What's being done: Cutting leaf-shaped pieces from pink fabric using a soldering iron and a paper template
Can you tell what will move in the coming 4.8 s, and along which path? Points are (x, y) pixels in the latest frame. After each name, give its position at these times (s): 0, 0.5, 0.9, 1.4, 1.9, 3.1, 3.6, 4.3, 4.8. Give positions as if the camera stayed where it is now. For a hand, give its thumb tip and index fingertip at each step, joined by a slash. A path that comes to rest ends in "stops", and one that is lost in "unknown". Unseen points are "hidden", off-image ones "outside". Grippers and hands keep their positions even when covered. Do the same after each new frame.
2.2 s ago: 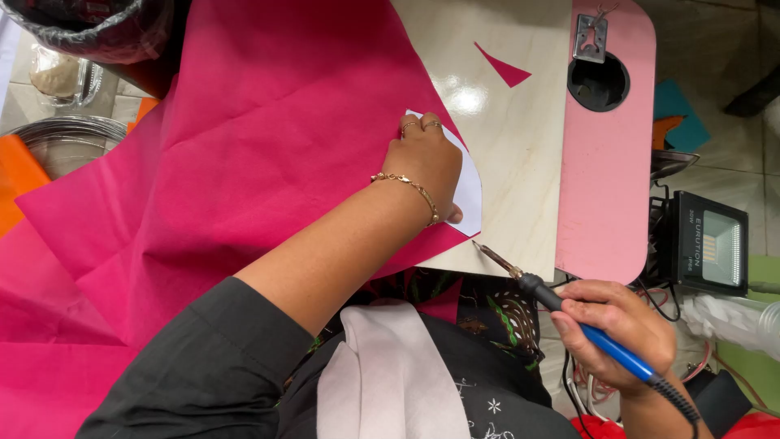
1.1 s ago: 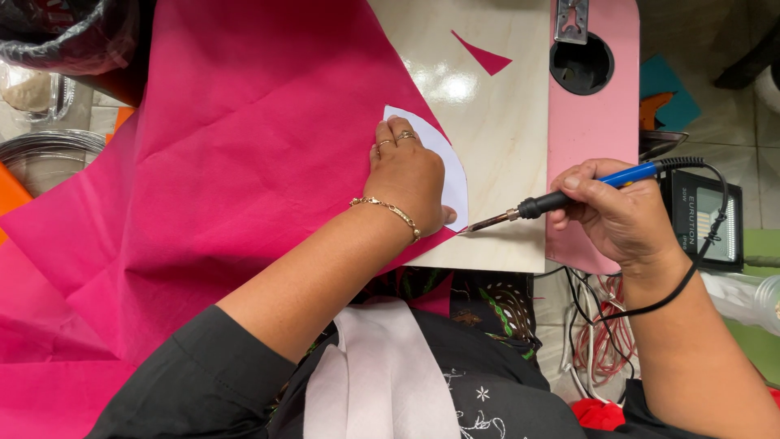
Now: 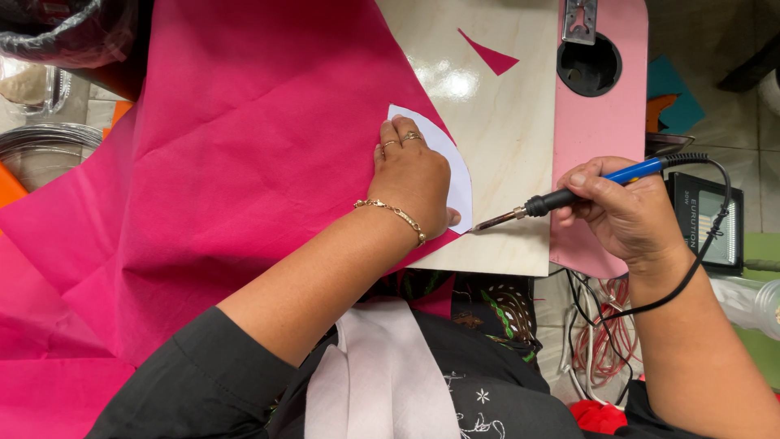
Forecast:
blue and black soldering iron: (585, 191) (590, 189) (595, 187) (686, 135) (609, 57) (586, 63) stops
white leaf-shaped paper template: (450, 168) (450, 168) (450, 169) (445, 169) (445, 169) (445, 171) (443, 170) (422, 168) (422, 172)
large pink fabric sheet: (232, 162) (232, 162) (232, 162) (232, 162) (232, 162) (232, 162) (232, 162) (232, 162) (199, 188)
tiny pink fabric sliver: hidden hidden hidden hidden hidden (467, 236) (475, 250) (486, 269) (486, 269)
left hand: (454, 223)/(416, 140) (453, 223)/(417, 144) (452, 223)/(416, 147) (455, 224)/(407, 131) (457, 222)/(413, 139) (454, 225)/(412, 139) (455, 225)/(413, 138) (378, 192)/(345, 138) (359, 192)/(346, 137)
right hand: (573, 179)/(577, 189) (581, 176)/(582, 187) (588, 177)/(590, 188) (675, 127)/(674, 123) (630, 51)/(600, 62) (466, 267)/(468, 238) (475, 239)/(484, 233) (434, 188)/(437, 166) (436, 193)/(441, 168)

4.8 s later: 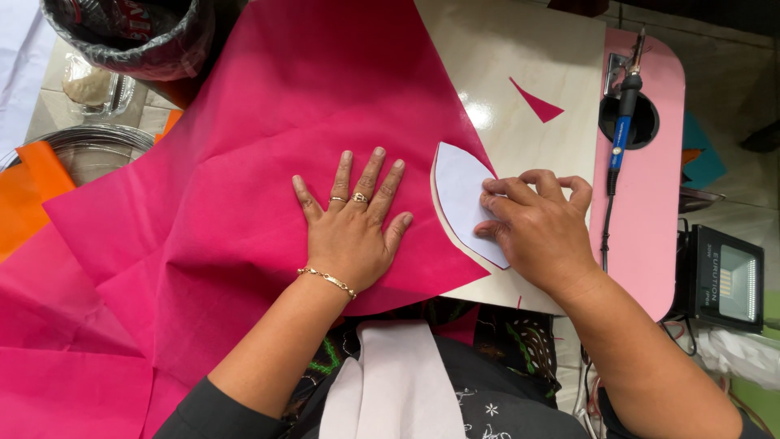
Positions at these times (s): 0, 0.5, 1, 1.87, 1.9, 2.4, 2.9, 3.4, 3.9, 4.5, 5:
white leaf-shaped paper template: (467, 202) (466, 203) (463, 200) (483, 200) (483, 200) (483, 201) (484, 199) (482, 202) (481, 203) stops
large pink fabric sheet: (258, 199) (263, 194) (266, 178) (284, 160) (284, 160) (281, 165) (277, 169) (270, 174) (268, 178) (260, 180) (260, 180)
left hand: (408, 216)/(401, 164) (446, 128)/(458, 110) (444, 109)/(463, 90) (468, 210)/(476, 167) (468, 210)/(476, 167) (468, 211)/(477, 165) (468, 211)/(475, 163) (467, 213)/(474, 165) (465, 215)/(474, 167) stops
right hand: (479, 224)/(485, 200) (479, 226)/(473, 182) (474, 225)/(469, 187) (470, 128)/(479, 126) (466, 128)/(476, 122) (464, 132)/(462, 120) (458, 124)/(454, 122) (452, 117)/(452, 117) (436, 113)/(438, 110) (621, 136)/(640, 136) (640, 130)/(658, 127)

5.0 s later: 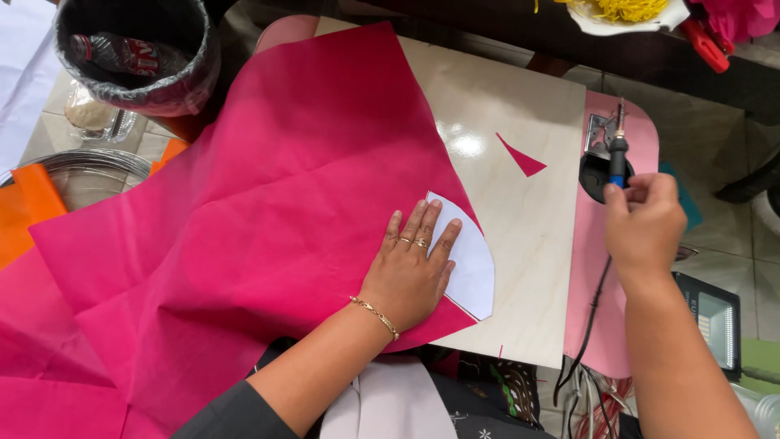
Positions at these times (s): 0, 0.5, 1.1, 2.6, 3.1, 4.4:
blue and black soldering iron: (617, 174) (599, 232) (534, 213) (529, 210) (534, 214) (622, 172)
right hand: (617, 188)/(633, 186) (592, 245)/(604, 229) (539, 217)/(545, 212) (533, 214)/(534, 208) (539, 220)/(542, 214) (610, 204)/(626, 179)

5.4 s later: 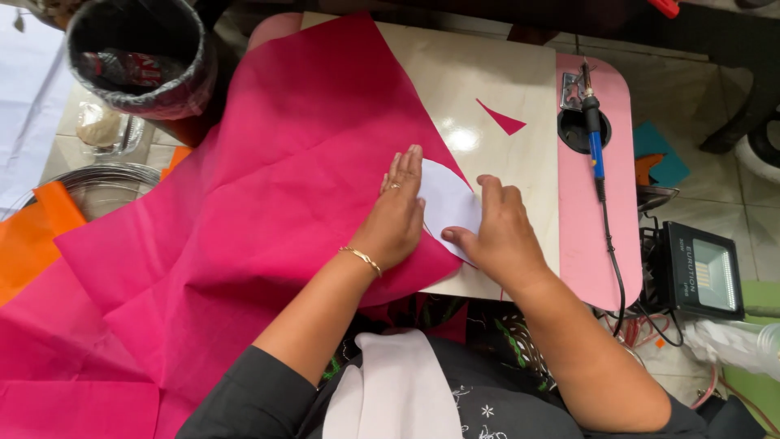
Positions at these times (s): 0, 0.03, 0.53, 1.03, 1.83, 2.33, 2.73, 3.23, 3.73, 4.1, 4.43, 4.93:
white leaf-shaped paper template: (447, 207) (446, 207) (475, 217) (497, 215) outside outside outside outside (499, 142) (443, 203) (432, 205) (362, 201)
leaf-shaped pink fabric piece: hidden hidden hidden (504, 203) hidden hidden hidden hidden (574, 47) (506, 141) (543, 109) outside
left hand: (425, 202)/(420, 154) (421, 196)/(418, 152) (399, 196)/(394, 158) (398, 197)/(393, 158) (402, 197)/(400, 148) (401, 192)/(401, 141) (404, 194)/(402, 144) (402, 187)/(391, 145) (448, 72)/(467, 77) (371, 118)/(457, 95) (423, 184)/(442, 170) (337, 169)/(363, 156)
right hand: (448, 234)/(482, 181) (448, 236)/(483, 179) (475, 249)/(498, 205) (519, 233)/(530, 227) outside outside outside outside (598, 106)/(534, 127) (479, 165)/(477, 134) (511, 118)/(514, 93) outside

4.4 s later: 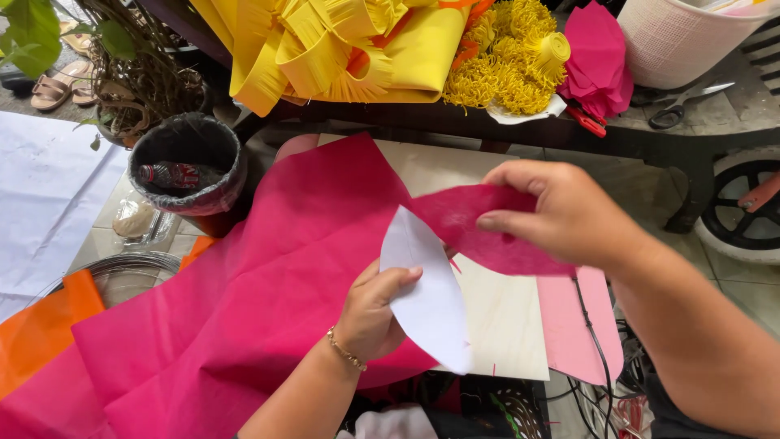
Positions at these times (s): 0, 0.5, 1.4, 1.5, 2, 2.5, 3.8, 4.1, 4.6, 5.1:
white leaf-shaped paper template: (425, 289) (367, 286) (415, 308) (434, 321) (610, 310) (460, 274) (419, 233) (421, 233) stops
large pink fabric sheet: (268, 296) (268, 296) (268, 296) (268, 296) (264, 307) (280, 303) (287, 322) (286, 312) (304, 285) (304, 285)
leaf-shaped pink fabric piece: (490, 228) (592, 83) (605, 74) (605, 74) hidden hidden hidden hidden hidden hidden
left hand: (417, 272)/(432, 261) (347, 260)/(368, 248) (398, 291)/(415, 286) (407, 303)/(424, 287) (379, 295)/(365, 256) (394, 272)/(386, 237) (412, 355)/(402, 313) (428, 252)/(418, 213) (434, 252)/(424, 221) (435, 253)/(424, 222)
right hand: (479, 224)/(479, 206) (600, 92)/(614, 59) (432, 328)/(434, 275) (446, 333)/(447, 293) (612, 343)/(641, 320) (473, 279)/(482, 259) (437, 240)/(436, 232) (436, 240)/(435, 229) (465, 272)/(463, 268) (466, 275)/(470, 261)

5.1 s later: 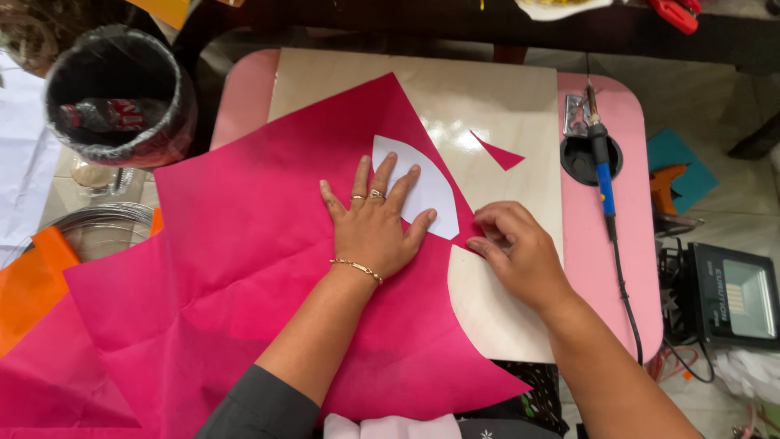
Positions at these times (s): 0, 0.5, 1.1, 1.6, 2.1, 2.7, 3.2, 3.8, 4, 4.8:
blue and black soldering iron: (602, 165) (602, 165) (602, 165) (602, 165) (602, 164) (606, 163) (662, 176) (717, 207) (688, 204) (546, 152)
left hand: (428, 215)/(415, 171) (429, 213)/(416, 169) (431, 212)/(414, 167) (432, 212)/(415, 167) (433, 212)/(418, 167) (435, 212)/(416, 166) (438, 214)/(416, 167) (440, 213)/(420, 166) (441, 215)/(421, 166) (442, 214)/(396, 155)
right hand: (468, 241)/(474, 223) (470, 240)/(479, 220) (662, 220)/(662, 214) (645, 207)/(629, 187) (629, 209)/(594, 191) (624, 208)/(602, 194) (663, 210)/(667, 210) (712, 252)/(750, 249) (692, 232)/(734, 236) (543, 169)/(567, 160)

